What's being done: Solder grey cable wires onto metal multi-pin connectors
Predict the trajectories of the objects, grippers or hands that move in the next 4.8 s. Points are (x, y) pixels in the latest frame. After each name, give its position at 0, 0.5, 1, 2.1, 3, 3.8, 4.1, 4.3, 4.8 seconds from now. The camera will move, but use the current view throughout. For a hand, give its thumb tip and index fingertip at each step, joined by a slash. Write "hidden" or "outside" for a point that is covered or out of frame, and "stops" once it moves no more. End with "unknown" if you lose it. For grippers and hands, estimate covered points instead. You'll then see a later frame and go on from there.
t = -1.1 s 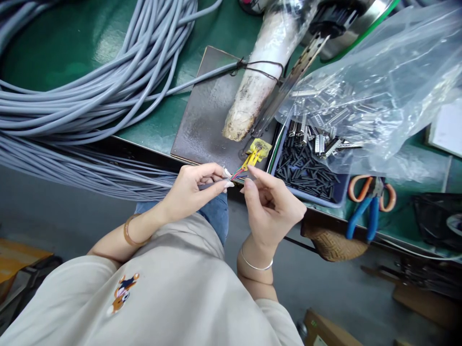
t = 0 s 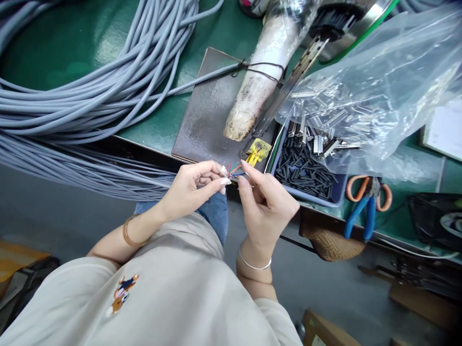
grey cable with coloured wire ends: (217, 181) (217, 181) (218, 177) (217, 178) (215, 179) (207, 183) (204, 164) (207, 166) (220, 183)
metal multi-pin connector: hidden hidden hidden hidden hidden hidden hidden (353, 153) (238, 183)
left hand: (241, 183)/(224, 180) (241, 185)/(226, 179) (238, 178)/(220, 178) (233, 179)/(219, 187) (233, 188)/(225, 182) (227, 201)/(214, 197) (216, 167)/(202, 167) (219, 172)/(206, 171) (244, 207)/(241, 190)
right hand: (242, 179)/(241, 163) (239, 180)/(236, 165) (234, 182)/(232, 187) (237, 180)/(238, 178) (231, 184)/(233, 192) (329, 174)/(334, 181) (322, 142)/(324, 147) (338, 151)/(345, 156) (237, 191)/(246, 199)

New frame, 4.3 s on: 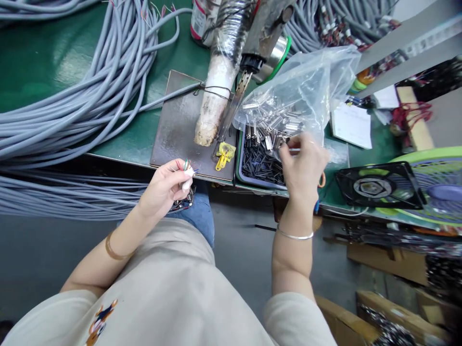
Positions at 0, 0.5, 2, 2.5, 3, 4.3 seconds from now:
grey cable with coloured wire ends: (186, 170) (199, 183) (197, 168) (198, 163) stops
metal multi-pin connector: (292, 147) (214, 181) (220, 168) (216, 163) (217, 161) (220, 161)
left hand: (196, 174)/(185, 175) (221, 200)/(217, 187) (215, 174)/(201, 172) (213, 165)/(199, 168) (217, 162)/(202, 166) (216, 160)/(203, 165)
right hand: (283, 146)/(287, 150) (214, 188)/(223, 194) (224, 180)/(227, 184) (220, 178)/(223, 181) (222, 176)/(224, 179) (220, 171)/(222, 175)

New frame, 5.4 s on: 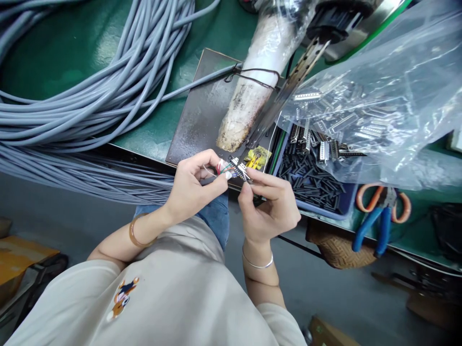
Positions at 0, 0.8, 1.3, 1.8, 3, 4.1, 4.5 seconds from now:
grey cable with coloured wire ends: (217, 172) (215, 170) (216, 169) (216, 173) (216, 172) (214, 190) (220, 191)
metal multi-pin connector: (240, 170) (238, 165) (241, 165) (241, 168) (239, 169) (239, 192) (240, 195)
thin solder wire: (269, 149) (261, 150) (262, 149) (266, 147) (266, 146) (312, 185) (279, 162)
left hand: (235, 179)/(220, 177) (229, 172)/(218, 175) (231, 170)/(219, 174) (234, 176)/(220, 176) (229, 174)/(219, 178) (234, 201)/(230, 193) (236, 203)/(235, 196)
right hand: (241, 184)/(245, 191) (239, 178)/(241, 185) (241, 179)/(244, 184) (240, 181)/(245, 189) (235, 183)/(240, 191) (287, 251)/(266, 227) (243, 195)/(240, 179)

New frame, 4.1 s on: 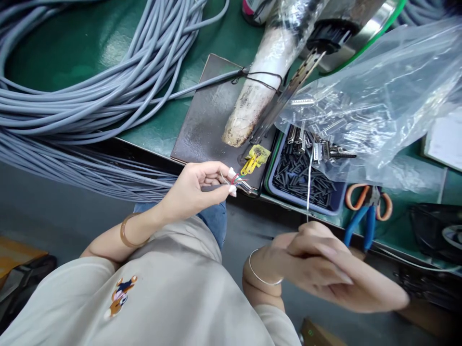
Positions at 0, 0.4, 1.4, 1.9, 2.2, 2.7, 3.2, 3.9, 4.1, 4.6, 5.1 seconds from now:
metal multi-pin connector: (243, 185) (244, 189) (237, 193) (237, 195) (237, 191) (237, 180) (236, 180) (232, 185) (231, 185) (233, 184) (236, 188)
thin solder wire: (310, 178) (281, 158) (277, 158) (278, 157) (279, 158) (276, 159) (276, 159) (275, 159) (275, 158) hidden hidden
left hand: (239, 193)/(235, 186) (240, 196)/(239, 188) (238, 196)/(229, 188) (234, 198)/(228, 189) (236, 195)/(230, 188) (236, 186)/(232, 183) (232, 190)/(228, 187) (235, 193)/(226, 184) (235, 192)/(223, 183) (230, 192)/(226, 184) (230, 190)/(229, 189)
right hand: (288, 238)/(267, 218) (246, 189)/(244, 174) (243, 188)/(240, 176) (254, 184)/(247, 176) (241, 188)/(241, 181) (236, 192)/(236, 185) (230, 197)/(229, 191) (235, 192)/(234, 181) (234, 191)/(232, 183) (234, 188)/(234, 193) (235, 191)/(235, 194)

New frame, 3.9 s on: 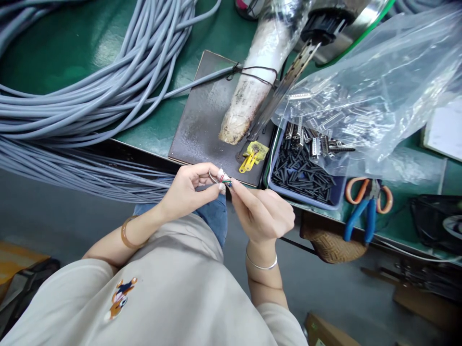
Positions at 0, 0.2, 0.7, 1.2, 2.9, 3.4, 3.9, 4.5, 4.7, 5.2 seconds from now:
grey cable with coloured wire ends: (215, 183) (214, 182) (215, 183) (214, 186) (213, 180) (218, 177) (214, 171) (215, 172) (216, 169) (218, 165)
metal multi-pin connector: (230, 184) (229, 183) (231, 182) (234, 186) (232, 173) (237, 169) (234, 168) (232, 167) (236, 164) (239, 158)
thin solder wire: (273, 156) (273, 155) hidden hidden (271, 150) (275, 145) (297, 155) (273, 146) (275, 143) (274, 140)
left hand: (234, 192)/(224, 183) (233, 190)/(222, 182) (228, 190)/(224, 182) (228, 188)/(228, 188) (234, 185)/(218, 183) (246, 180)/(223, 179) (239, 178)/(217, 176) (235, 177)/(219, 175) (231, 172)/(220, 173) (233, 165)/(223, 168)
right hand: (233, 190)/(232, 179) (233, 189)/(230, 181) (233, 186)/(233, 191) (234, 189)/(234, 192) (240, 184)/(241, 186) (258, 181)/(257, 180) (282, 198)/(293, 198) (239, 182)/(242, 187) (240, 182)/(244, 188) (242, 176)/(247, 181)

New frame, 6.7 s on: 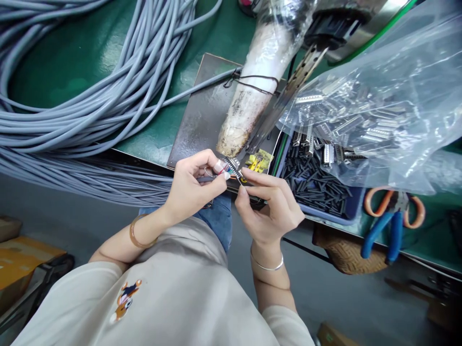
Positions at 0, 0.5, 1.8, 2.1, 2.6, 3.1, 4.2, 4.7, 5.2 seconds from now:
thin solder wire: (274, 149) (275, 148) (275, 145) (273, 144) stops
left hand: (233, 175)/(218, 177) (239, 182)/(221, 180) (229, 180)/(221, 182) (227, 176)/(221, 180) (228, 177)/(220, 179) (230, 176)/(221, 180) (231, 174)/(221, 177) (231, 175)/(224, 179) (226, 181)/(220, 183)
right hand: (238, 185)/(240, 192) (240, 184)/(241, 189) (238, 181)/(239, 187) (236, 179)/(238, 183) (234, 182)/(236, 188) (237, 178)/(239, 182) (238, 179)/(239, 186) (236, 178)/(240, 185) (233, 184)/(236, 192)

